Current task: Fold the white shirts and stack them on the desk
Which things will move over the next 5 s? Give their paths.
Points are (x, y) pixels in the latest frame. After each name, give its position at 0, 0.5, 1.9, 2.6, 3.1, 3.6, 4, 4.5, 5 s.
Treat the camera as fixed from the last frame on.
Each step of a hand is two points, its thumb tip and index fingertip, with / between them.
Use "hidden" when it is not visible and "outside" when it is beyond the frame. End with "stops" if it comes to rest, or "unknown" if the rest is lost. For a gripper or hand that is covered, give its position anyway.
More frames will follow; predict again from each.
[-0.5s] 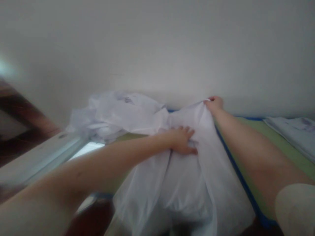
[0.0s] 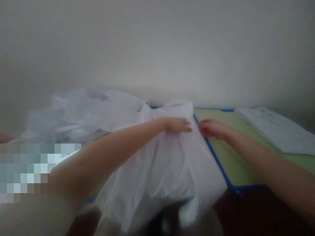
white long-sleeved shirt: (165, 164) (165, 164) (176, 178) (176, 198) (179, 212) (176, 201) (174, 200) (175, 194) (174, 203)
left hand: (190, 133)/(189, 126) (193, 143)/(191, 125) outside/(194, 233) outside outside outside outside outside outside
right hand: (197, 125)/(198, 126) (234, 202)/(228, 192) outside/(212, 231) outside outside outside outside outside outside

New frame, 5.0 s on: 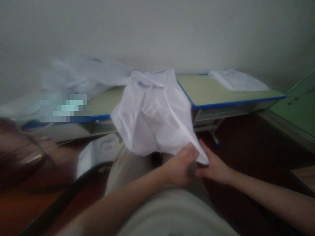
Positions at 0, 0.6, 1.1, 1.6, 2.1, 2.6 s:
left hand: (193, 180)/(203, 154) (188, 154)/(193, 147) (193, 167)/(197, 163) (182, 168)/(181, 149) (185, 157)/(183, 153) (169, 155)/(171, 148)
right hand: (197, 173)/(199, 140) (206, 148)/(203, 148) (193, 174)/(187, 165) (186, 145)/(186, 139) (185, 151)/(185, 138) (188, 143)/(188, 143)

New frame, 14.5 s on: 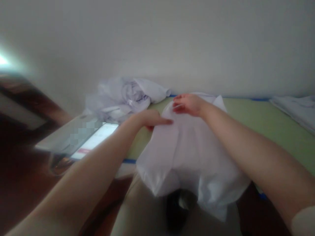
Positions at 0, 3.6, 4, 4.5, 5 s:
white long-sleeved shirt: (190, 151) (180, 149) (181, 150) (183, 150) (187, 150)
right hand: (174, 102)/(175, 101) (140, 102)/(138, 97) (140, 103)/(137, 98) (133, 69)/(134, 78) (176, 70)/(170, 86)

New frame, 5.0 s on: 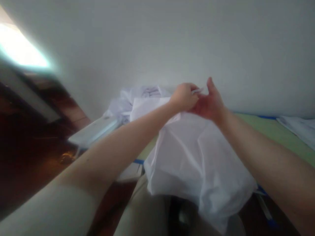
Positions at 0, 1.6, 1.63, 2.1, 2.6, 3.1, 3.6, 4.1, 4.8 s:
white long-sleeved shirt: (197, 157) (196, 153) (197, 153) (197, 154) (206, 157) (212, 165) (210, 165) (209, 164) (218, 181)
left hand: (199, 93)/(199, 94) (189, 108)/(188, 108) (189, 106)/(188, 107) (195, 110)/(189, 108) (195, 143)/(180, 139) (174, 182)/(176, 148) (172, 176)/(165, 176) (174, 190)/(167, 190) (192, 189)/(194, 181)

